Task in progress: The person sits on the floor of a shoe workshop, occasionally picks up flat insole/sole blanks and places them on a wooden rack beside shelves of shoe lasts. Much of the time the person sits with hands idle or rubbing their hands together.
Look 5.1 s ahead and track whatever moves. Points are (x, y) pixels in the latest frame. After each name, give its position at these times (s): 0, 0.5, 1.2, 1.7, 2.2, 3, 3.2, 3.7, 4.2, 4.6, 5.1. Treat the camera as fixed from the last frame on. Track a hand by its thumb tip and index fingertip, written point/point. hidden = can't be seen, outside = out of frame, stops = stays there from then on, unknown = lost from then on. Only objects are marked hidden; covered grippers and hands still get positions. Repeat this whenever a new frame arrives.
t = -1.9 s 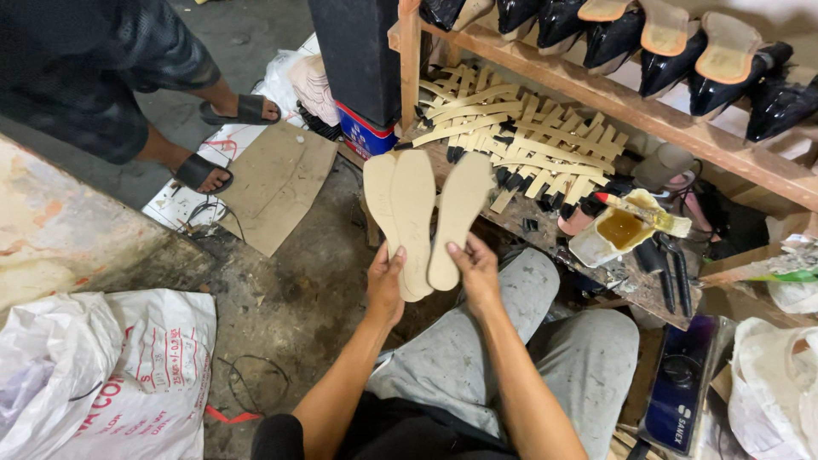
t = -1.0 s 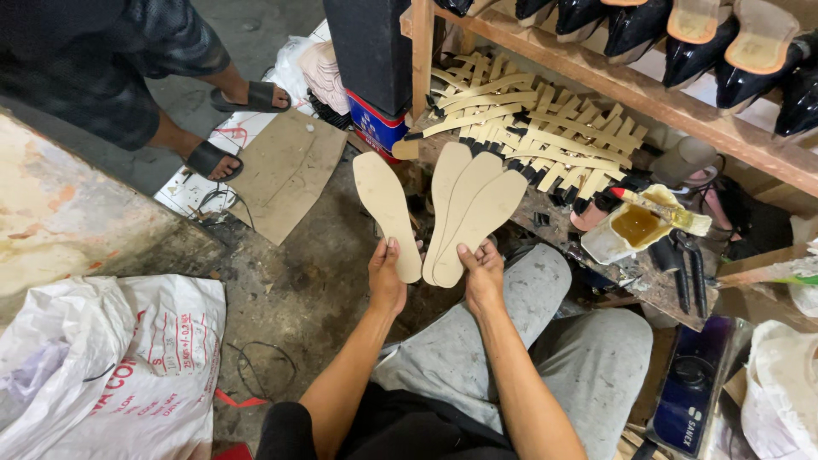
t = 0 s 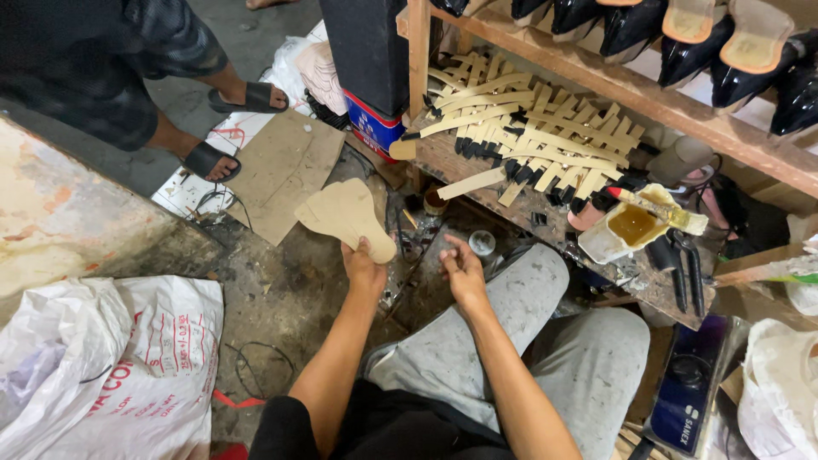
bunch of flat beige insoles: (346, 217) (390, 188) (381, 181) (430, 186) (439, 151) (443, 154) (443, 145) (452, 152) stops
left hand: (363, 232)/(349, 218) (400, 218)/(390, 200) (398, 207)/(390, 196) (423, 206)/(412, 188) (402, 210)/(404, 211) (445, 210)/(434, 182) (436, 196)/(431, 171) (458, 204)/(448, 179) (546, 327)/(556, 274) (562, 344)/(568, 339) (571, 347)/(572, 342)
right hand: (439, 249)/(442, 231) (511, 245)/(515, 228) (621, 317)/(626, 303) (620, 316)/(625, 302) (621, 318)/(626, 305) (621, 314)/(623, 302) (617, 313)/(619, 301) (620, 314)/(621, 302) (622, 313)/(624, 301) (631, 318)/(649, 304) (656, 334)/(696, 326)

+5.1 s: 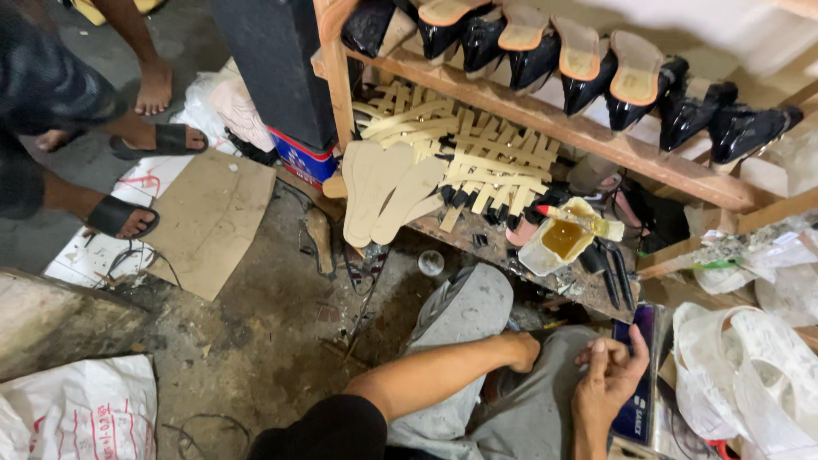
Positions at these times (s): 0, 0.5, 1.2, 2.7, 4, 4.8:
left hand: (527, 363)/(528, 356) (526, 362)/(528, 357) (516, 324)/(527, 313) (356, 226)/(356, 222) (563, 316)/(570, 314) (550, 318)/(550, 317)
right hand: (600, 345)/(631, 332) (593, 339)/(618, 327) (608, 344)/(638, 333) (606, 337)/(629, 326) (569, 317)/(591, 294) (555, 317)/(569, 285)

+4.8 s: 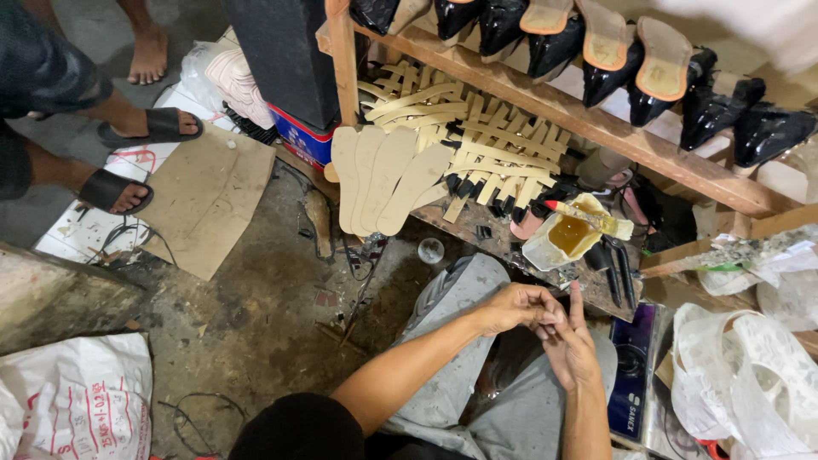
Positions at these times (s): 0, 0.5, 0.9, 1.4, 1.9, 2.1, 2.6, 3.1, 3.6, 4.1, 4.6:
left hand: (552, 315)/(552, 314) (548, 287)/(550, 305) (557, 306)/(565, 299) (553, 311)/(550, 315) (516, 313)/(506, 320) (483, 327)/(498, 293) (493, 320)/(505, 283) (425, 233)/(419, 209) (380, 169)/(374, 159) (415, 198)/(407, 175) (558, 305)/(578, 306)
right hand: (557, 315)/(572, 281) (572, 308)/(581, 284) (562, 303)/(577, 287) (558, 313)/(565, 288) (571, 364)/(633, 349) (589, 369)/(650, 365) (729, 202)/outside (564, 352)/(620, 332) (577, 342)/(633, 330) (578, 342)/(630, 330) (565, 311)/(604, 283)

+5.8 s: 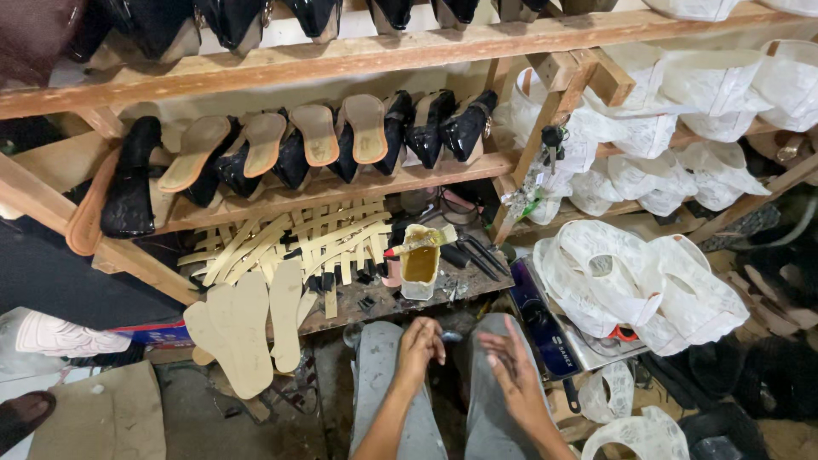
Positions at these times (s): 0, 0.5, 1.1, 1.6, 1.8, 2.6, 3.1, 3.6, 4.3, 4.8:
left hand: (427, 325)/(435, 331) (463, 356)/(467, 354) (462, 353)/(464, 352) (451, 330)/(456, 340) (460, 334)/(458, 356) (471, 360)/(464, 362) (473, 360)/(464, 362) (471, 360)/(464, 362) (423, 335)/(420, 333) (237, 373)/(236, 374)
right hand: (486, 360)/(505, 315) (496, 353)/(527, 315) (464, 351)/(493, 302) (478, 341)/(504, 299) (478, 338)/(503, 298) (480, 334)/(501, 293) (505, 307)/(525, 279) (497, 320)/(514, 290) (505, 315)/(522, 285) (501, 314)/(521, 285)

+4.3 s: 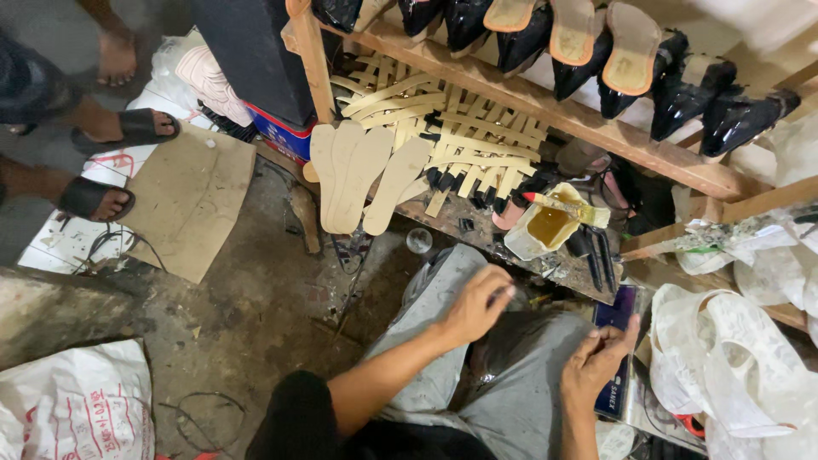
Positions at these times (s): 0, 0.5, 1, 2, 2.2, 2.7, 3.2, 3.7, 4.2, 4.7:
left hand: (509, 293)/(506, 289) (330, 210)/(326, 210) (364, 216)/(357, 205) (519, 357)/(532, 351) (503, 362)/(513, 360) (498, 364)/(494, 365) (500, 351)/(523, 352) (535, 343)/(540, 285) (553, 388)/(553, 325) (532, 369)/(533, 368)
right hand: (596, 331)/(639, 319) (592, 328)/(635, 318) (593, 329)/(627, 315) (533, 357)/(561, 338) (512, 361)/(528, 338) (510, 371)/(521, 321) (544, 359)/(562, 326) (515, 367)/(572, 344) (547, 363)/(599, 345) (552, 371)/(602, 345)

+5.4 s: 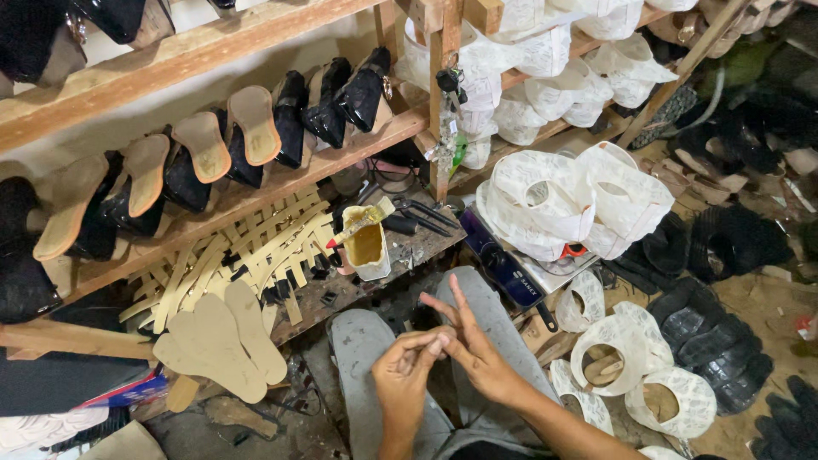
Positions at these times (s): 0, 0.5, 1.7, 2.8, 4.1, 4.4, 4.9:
left hand: (435, 346)/(436, 342) (417, 340)/(421, 345) (483, 401)/(457, 309) (510, 397)/(488, 315) (509, 372)/(463, 297) (505, 370)/(465, 297) (498, 371)/(471, 311)
right hand: (442, 336)/(454, 278) (445, 367)/(448, 291) (499, 354)/(494, 262) (526, 327)/(531, 237) (484, 279)/(479, 248) (484, 274)/(469, 248) (494, 274)/(465, 261)

